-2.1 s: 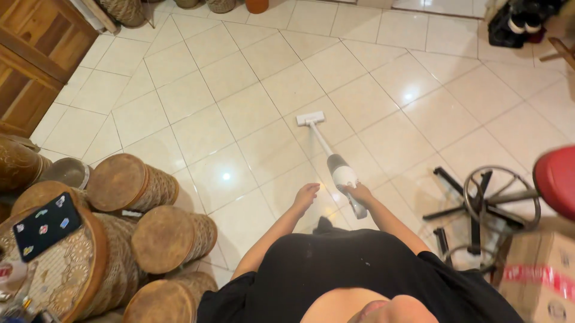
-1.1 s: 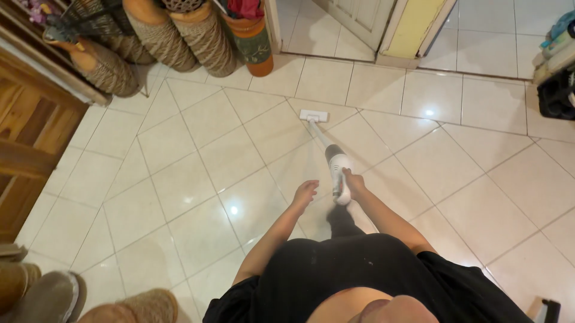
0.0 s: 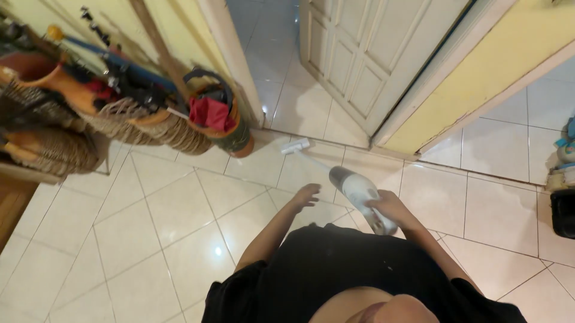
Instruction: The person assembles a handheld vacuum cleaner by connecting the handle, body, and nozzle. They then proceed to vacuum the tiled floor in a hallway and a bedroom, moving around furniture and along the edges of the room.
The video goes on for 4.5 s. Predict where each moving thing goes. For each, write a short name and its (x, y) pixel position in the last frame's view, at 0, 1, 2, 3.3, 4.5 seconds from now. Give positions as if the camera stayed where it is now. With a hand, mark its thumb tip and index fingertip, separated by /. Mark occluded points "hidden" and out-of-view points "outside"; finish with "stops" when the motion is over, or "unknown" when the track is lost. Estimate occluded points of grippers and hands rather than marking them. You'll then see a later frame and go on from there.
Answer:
white stick vacuum cleaner: (353, 186) (374, 94) (384, 89) (358, 64) (298, 21)
left hand: (321, 187)/(322, 185) (374, 111)/(369, 86) (379, 103)/(372, 91) (378, 80)/(371, 68) (314, 31)/(305, 23)
right hand: (367, 204)/(368, 204) (397, 99)/(392, 84) (398, 98)/(400, 81) (366, 73)/(375, 62) (315, 29)/(309, 17)

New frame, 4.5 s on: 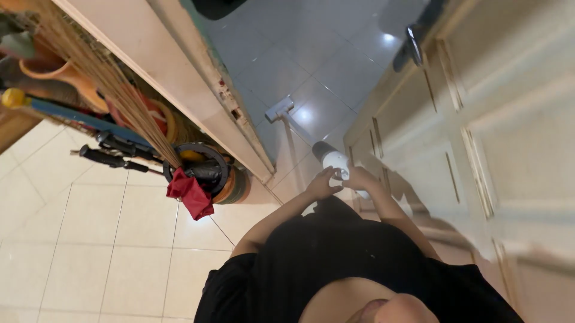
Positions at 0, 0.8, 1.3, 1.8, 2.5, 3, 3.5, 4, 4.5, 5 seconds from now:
white stick vacuum cleaner: (332, 160) (316, 129) (296, 124) (277, 101) (249, 42) (297, 34) (327, 30) (255, 10) (261, 4) (332, 6)
left hand: (341, 189)/(339, 168) (330, 149)/(306, 132) (320, 145)/(300, 130) (307, 130)/(290, 115) (293, 70)/(280, 61) (313, 60)/(302, 59) (322, 47)/(311, 42) (270, 36)/(265, 18) (272, 32)/(269, 22) (316, 33)/(312, 28)
right hand: (345, 185)/(350, 160) (326, 145)/(330, 124) (301, 135)/(312, 126) (280, 112)/(289, 101) (249, 49)/(255, 53) (307, 39)/(308, 36) (343, 19)/(344, 29) outside/(261, 12) (266, 5)/(266, 3) outside

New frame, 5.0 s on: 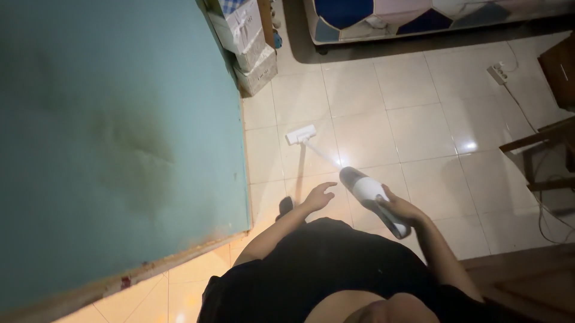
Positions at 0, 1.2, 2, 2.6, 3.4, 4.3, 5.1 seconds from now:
white stick vacuum cleaner: (362, 188) (330, 278) (308, 313) outside outside outside outside
left hand: (332, 195)/(335, 183) (292, 267)/(298, 252) (276, 314)/(283, 299) outside outside outside outside
right hand: (377, 198)/(385, 183) (333, 314)/(354, 281) outside/(332, 315) outside outside outside outside

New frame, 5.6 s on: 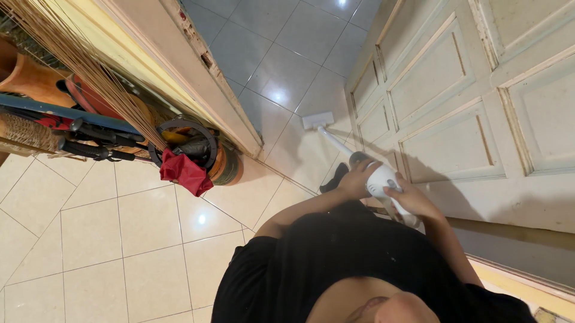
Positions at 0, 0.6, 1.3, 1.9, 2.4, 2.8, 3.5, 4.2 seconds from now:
white stick vacuum cleaner: (374, 175) (357, 149) (346, 72) (361, 43) outside outside outside outside
left hand: (372, 195)/(379, 163) (360, 185)/(371, 160) (349, 128)/(349, 110) (352, 83)/(350, 69) (325, 22)/(321, 11) outside outside outside
right hand: (384, 189)/(396, 173) (361, 165)/(377, 147) (350, 81)/(360, 66) (370, 53)/(376, 35) outside outside outside outside

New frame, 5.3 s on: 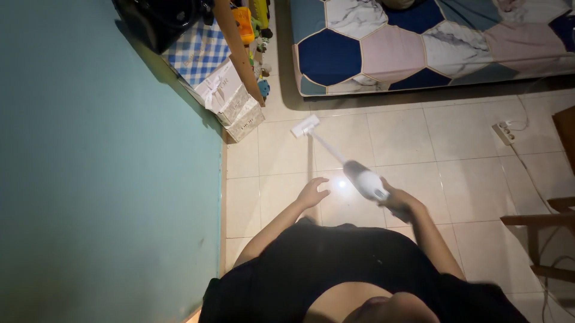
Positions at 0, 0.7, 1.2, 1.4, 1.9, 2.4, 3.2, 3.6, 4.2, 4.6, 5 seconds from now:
white stick vacuum cleaner: (363, 179) (326, 141) (311, 112) (314, 102) (305, 83) (291, 50) (283, 28) (287, 1) outside outside outside
left hand: (330, 191)/(328, 179) (312, 168)/(308, 159) (312, 159)/(307, 150) (311, 148)/(306, 140) (322, 119)/(313, 108) (294, 87)/(290, 82) (277, 44)/(278, 36) (281, 23)/(282, 17) outside outside outside
right hand: (380, 205)/(383, 177) (332, 145)/(339, 144) (311, 114)/(326, 115) (316, 103)/(328, 105) (306, 86)/(318, 88) (289, 48)/(298, 56) (278, 29)/(290, 37) (282, 4)/(296, 7) outside outside outside

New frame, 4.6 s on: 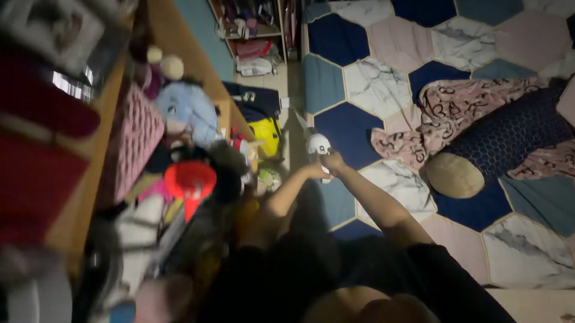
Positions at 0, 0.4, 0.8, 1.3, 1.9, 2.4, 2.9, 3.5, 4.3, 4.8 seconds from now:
white stick vacuum cleaner: (317, 145) (309, 99) (311, 98) (335, 132) (311, 70) (318, 68) (308, 63) (296, 45) (317, 68) (309, 59)
left hand: (338, 179)/(325, 151) (310, 121)/(309, 99) (312, 127)/(324, 103) (343, 145)/(352, 130) (318, 80)/(322, 62) (328, 81)/(326, 60) (326, 74)/(320, 54) (315, 57)/(303, 36) (322, 72)/(330, 61) (309, 62)/(317, 49)
right hand: (315, 151)/(322, 148) (305, 111)/(309, 107) (313, 118)/(314, 115) (343, 142)/(346, 139) (315, 72)/(318, 71) (321, 66)/(327, 71) (320, 64)/(320, 60) (311, 47)/(313, 45) (327, 69)/(326, 74) (310, 66)/(311, 65)

